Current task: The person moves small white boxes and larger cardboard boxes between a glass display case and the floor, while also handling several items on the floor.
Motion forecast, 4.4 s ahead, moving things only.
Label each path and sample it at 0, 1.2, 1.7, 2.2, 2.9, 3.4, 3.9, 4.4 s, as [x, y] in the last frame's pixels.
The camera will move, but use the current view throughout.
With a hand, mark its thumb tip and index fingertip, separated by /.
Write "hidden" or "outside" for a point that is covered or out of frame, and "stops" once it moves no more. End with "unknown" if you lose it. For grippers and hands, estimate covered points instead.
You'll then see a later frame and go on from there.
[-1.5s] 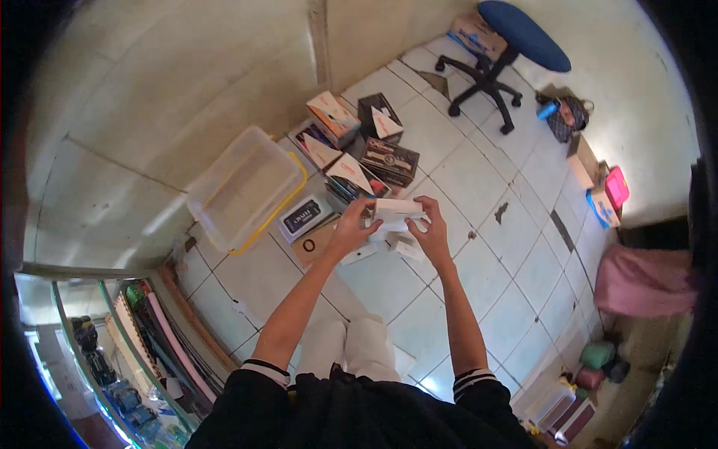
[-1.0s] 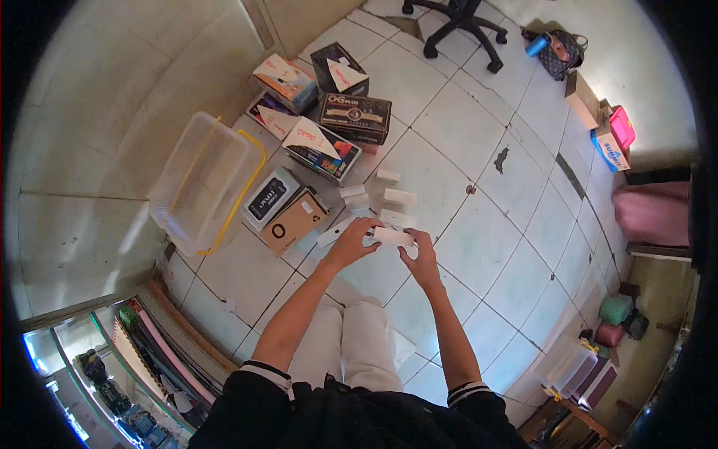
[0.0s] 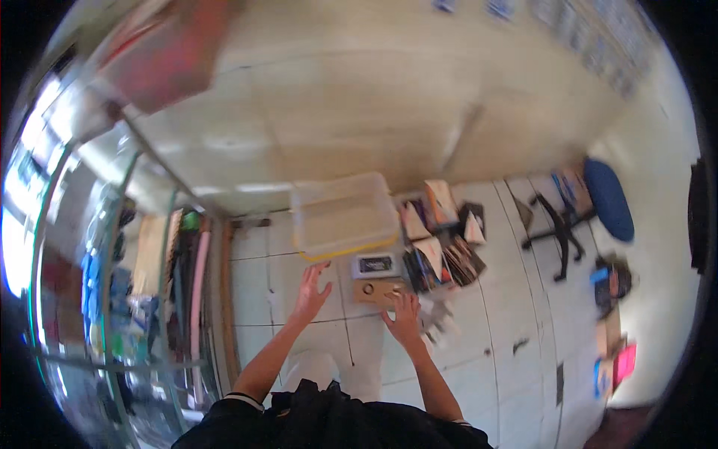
wide white box with hang tab and red mark: hidden [64, 220] [64, 220] [66, 222] [66, 218] [64, 220] [69, 211] [74, 238]
left hand: [332, 287]/[331, 266] [92, 240]/[82, 248] [80, 224]/[70, 232] [78, 222]/[68, 231] [80, 221]/[67, 228] [81, 222]/[68, 226] [77, 218]/[71, 222] [84, 220]/[85, 215]
right hand: [382, 311]/[390, 294] [99, 212]/[97, 210] [82, 202]/[81, 196] [74, 213]/[71, 205] [78, 211]/[80, 189] [78, 212]/[78, 189] [88, 205]/[87, 186] [109, 212]/[107, 185]

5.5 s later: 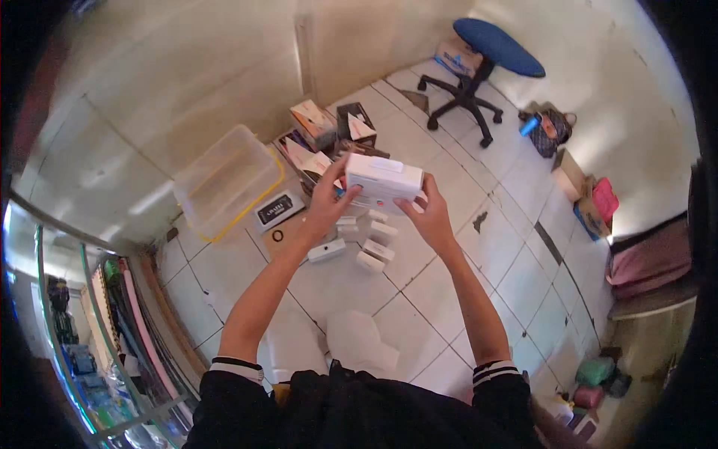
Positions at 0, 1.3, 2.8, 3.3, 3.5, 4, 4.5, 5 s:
wide white box with hang tab and red mark: [384, 182] [415, 247] hidden hidden hidden hidden hidden hidden
left hand: [357, 188]/[346, 159] [401, 240]/[407, 233] [235, 350]/[232, 347] [90, 318]/[87, 312] [43, 311]/[41, 305] unknown
right hand: [397, 200]/[412, 174] [409, 259]/[422, 244] [255, 268]/[255, 268] [94, 265]/[94, 269] [49, 265]/[47, 267] unknown

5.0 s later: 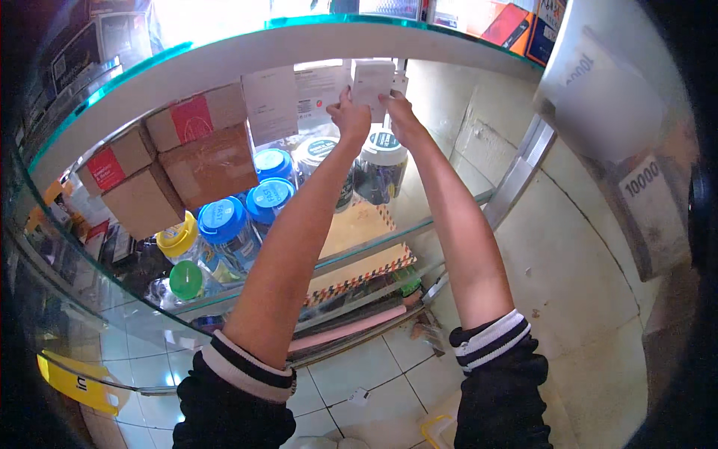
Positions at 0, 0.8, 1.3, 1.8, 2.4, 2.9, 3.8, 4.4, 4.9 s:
white charger box: [372, 84] [402, 160] [530, 421] hidden hidden hidden outside hidden hidden
left hand: [364, 109]/[347, 88] [391, 180]/[365, 127] [477, 397]/[493, 356] outside unknown
right hand: [375, 98]/[386, 89] [417, 183]/[447, 145] [512, 422]/[557, 390] unknown

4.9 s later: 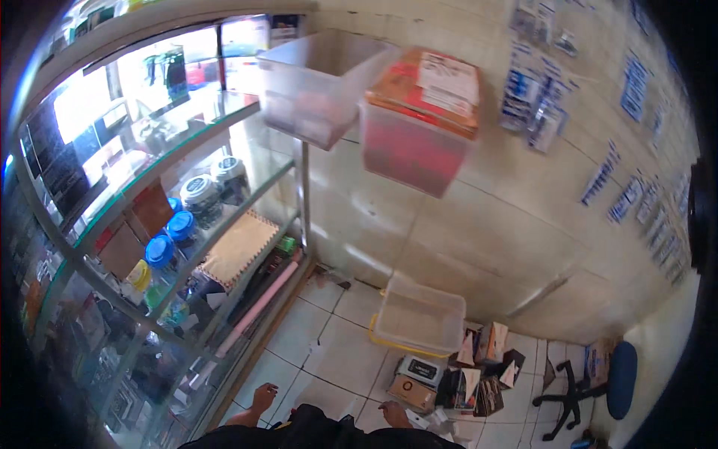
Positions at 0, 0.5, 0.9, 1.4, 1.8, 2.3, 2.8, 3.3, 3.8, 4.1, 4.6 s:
slim white box: hidden hidden hidden hidden hidden [217, 129] [228, 127] [225, 129] [225, 130] [232, 129] [251, 172]
left hand: [272, 389]/[275, 388] [263, 389]/[265, 386] [269, 367]/[269, 363] [222, 186]/[226, 181] [206, 157]/[204, 152] [225, 140]/[214, 132] [229, 137]/[214, 123] [230, 138]/[219, 124] [227, 136]/[221, 126] [233, 135]/[224, 126] [247, 182]/[236, 170]
right hand: [383, 408]/[380, 407] [356, 369]/[354, 370] [346, 349]/[343, 349] [279, 197]/[273, 194] [241, 146]/[237, 143] [229, 138]/[229, 122] [228, 136]/[220, 116] [231, 129]/[223, 118] [228, 130]/[228, 122] [231, 132]/[232, 123] [258, 175]/[258, 149]

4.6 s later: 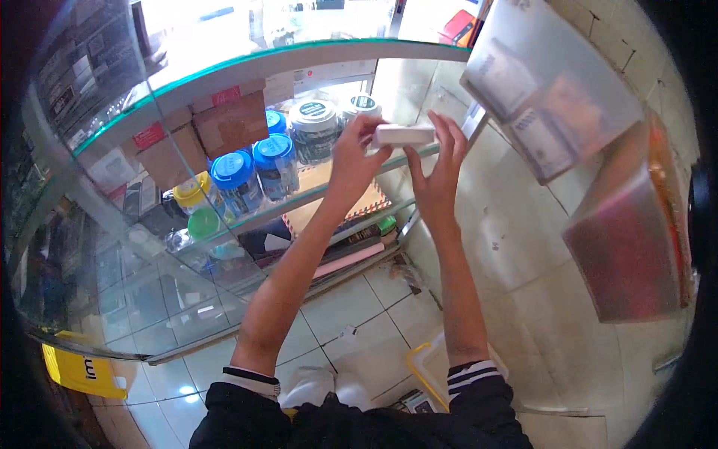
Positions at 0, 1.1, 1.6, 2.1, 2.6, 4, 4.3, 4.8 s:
slim white box: [404, 136] [485, 414] outside outside outside hidden hidden hidden
left hand: [392, 146]/[384, 121] [466, 407]/[488, 390] outside outside outside [284, 366]/[286, 363] [255, 366]/[258, 365] [301, 334]/[305, 329]
right hand: [413, 145]/[432, 113] [476, 425]/[502, 418] outside outside outside [370, 431]/[372, 428] [373, 411]/[373, 411] [365, 321]/[362, 318]

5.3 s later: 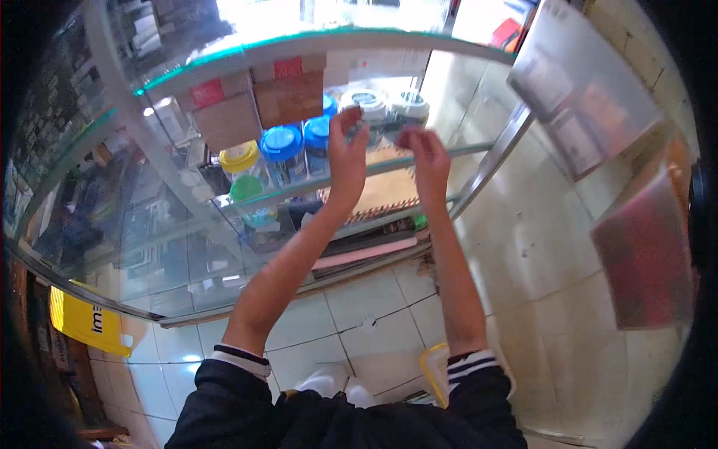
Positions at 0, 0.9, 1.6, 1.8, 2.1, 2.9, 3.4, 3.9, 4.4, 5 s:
tall white OPPO package: [338, 67] [336, 52] [344, 48] [360, 50] [401, 100] [445, 245] [505, 430] outside outside outside
left hand: [365, 127]/[355, 112] [340, 70]/[310, 56] [346, 68]/[324, 55] [354, 66]/[333, 54] [374, 99]/[359, 84] [414, 223]/[421, 198] [482, 391]/[501, 375] outside outside outside
right hand: [412, 136]/[406, 132] [338, 59]/[341, 49] [347, 61]/[359, 53] [368, 67]/[380, 61] [411, 105]/[421, 101] [456, 262]/[469, 240] [503, 428]/[524, 416] outside outside outside

